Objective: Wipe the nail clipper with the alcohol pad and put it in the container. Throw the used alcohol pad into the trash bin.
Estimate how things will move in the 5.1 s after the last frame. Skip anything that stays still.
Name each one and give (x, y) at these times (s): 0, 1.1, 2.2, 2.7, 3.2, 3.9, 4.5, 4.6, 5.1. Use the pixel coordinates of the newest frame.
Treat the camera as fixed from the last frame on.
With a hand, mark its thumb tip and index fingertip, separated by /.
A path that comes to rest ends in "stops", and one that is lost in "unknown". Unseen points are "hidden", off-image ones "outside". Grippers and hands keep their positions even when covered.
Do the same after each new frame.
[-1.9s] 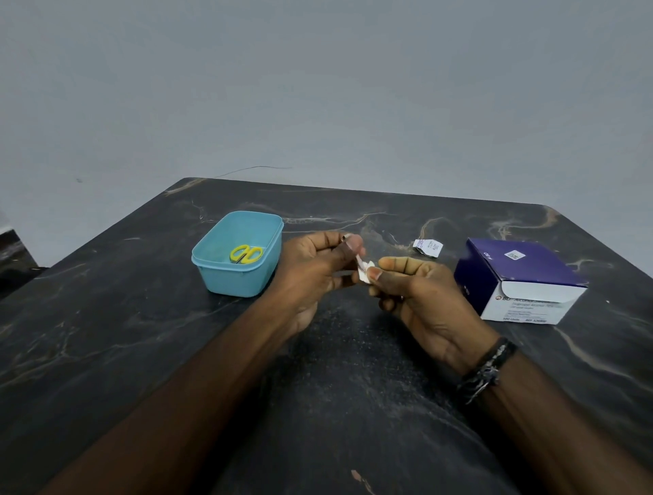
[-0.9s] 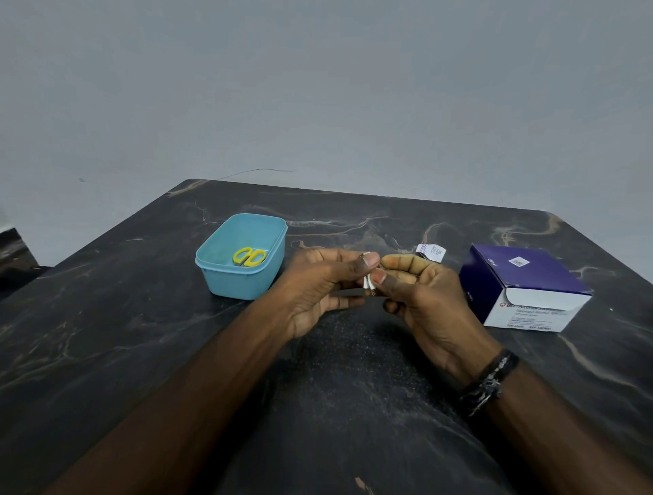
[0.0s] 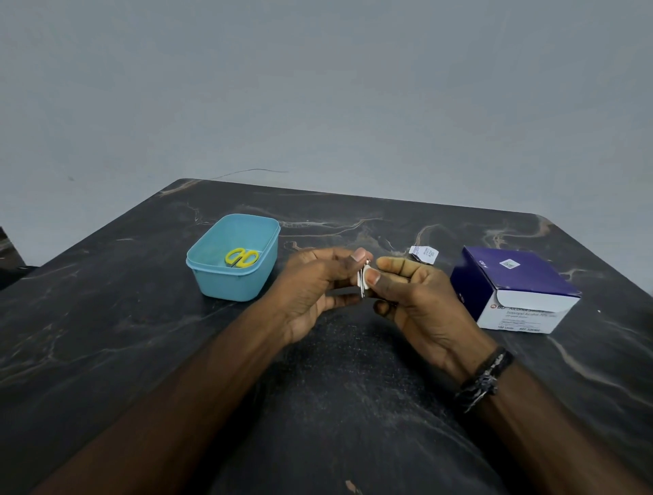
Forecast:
metal nail clipper: (363, 280) (381, 258) (378, 264) (321, 191) (242, 256) (242, 260) stops
white alcohol pad: (364, 279) (387, 261) (387, 258) (393, 256) (397, 254) (463, 228) (472, 222) (468, 226) (428, 238)
torn printed pad wrapper: (423, 254) (423, 254) (423, 254) (423, 254) (423, 254) (423, 254) (435, 255) (434, 259) (382, 247)
left hand: (366, 258)/(370, 265) (379, 278)/(372, 282) (374, 277)/(370, 282) (322, 200)/(316, 217) (238, 259)/(215, 242) (347, 214)/(350, 214) (428, 235)/(417, 245) (422, 235)/(417, 244) (382, 249)/(376, 236)
right hand: (365, 277)/(370, 263) (383, 258)/(390, 252) (389, 256)/(407, 250) (393, 253)/(411, 250) (395, 248)/(414, 247) (473, 227)/(482, 219) (468, 216)/(481, 215) (458, 217)/(475, 217) (434, 237)/(435, 229)

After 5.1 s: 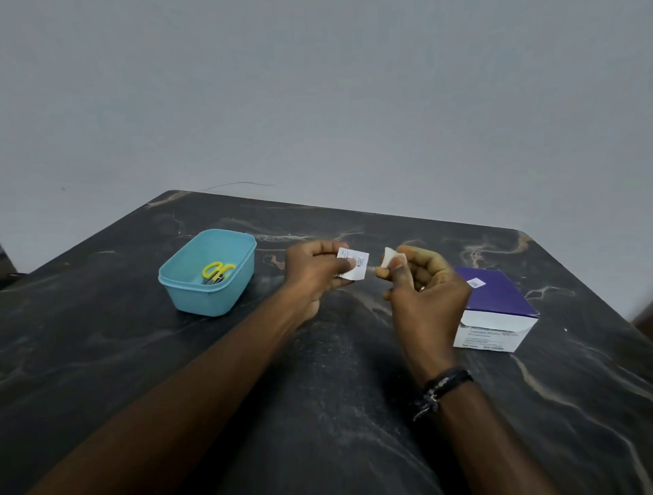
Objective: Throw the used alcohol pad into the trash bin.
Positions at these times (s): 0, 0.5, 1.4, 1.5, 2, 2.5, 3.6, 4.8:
white alcohol pad: (393, 258) (355, 283) (350, 292) (349, 293) (345, 296) (349, 291) hidden hidden
torn printed pad wrapper: (353, 264) (344, 283) (347, 282) (347, 283) (344, 288) (346, 287) (350, 276) outside
left hand: (353, 266)/(348, 253) (346, 285)/(339, 272) (343, 290)/(341, 274) (342, 292)/(342, 274) (334, 292)/(336, 281) (328, 288)/(340, 283) (342, 282)/(339, 269) outside
right hand: (398, 258)/(400, 249) (354, 278)/(356, 280) (351, 284)/(355, 284) (350, 286)/(358, 282) (351, 291)/(350, 281) (367, 294)/(352, 286) (364, 275)/(365, 268) outside

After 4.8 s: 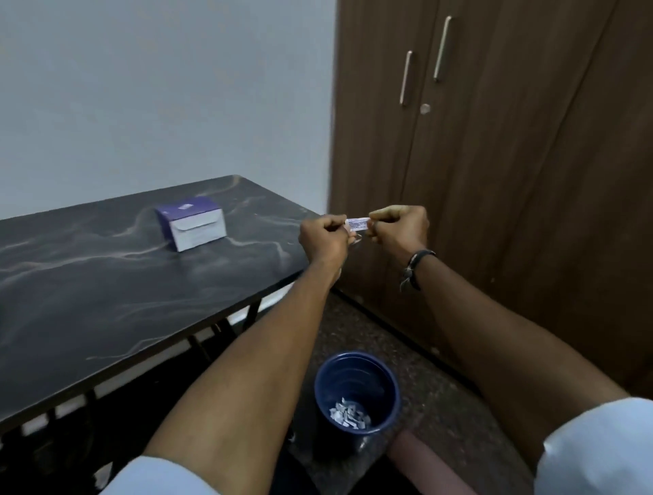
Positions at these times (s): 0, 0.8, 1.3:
torn printed pad wrapper: (357, 223) (369, 346) hidden
left hand: (347, 230)/(347, 223) (358, 348)/(360, 344) (361, 369)/(345, 362)
right hand: (369, 225)/(369, 221) (376, 347)/(376, 345) (376, 362)/(375, 360)

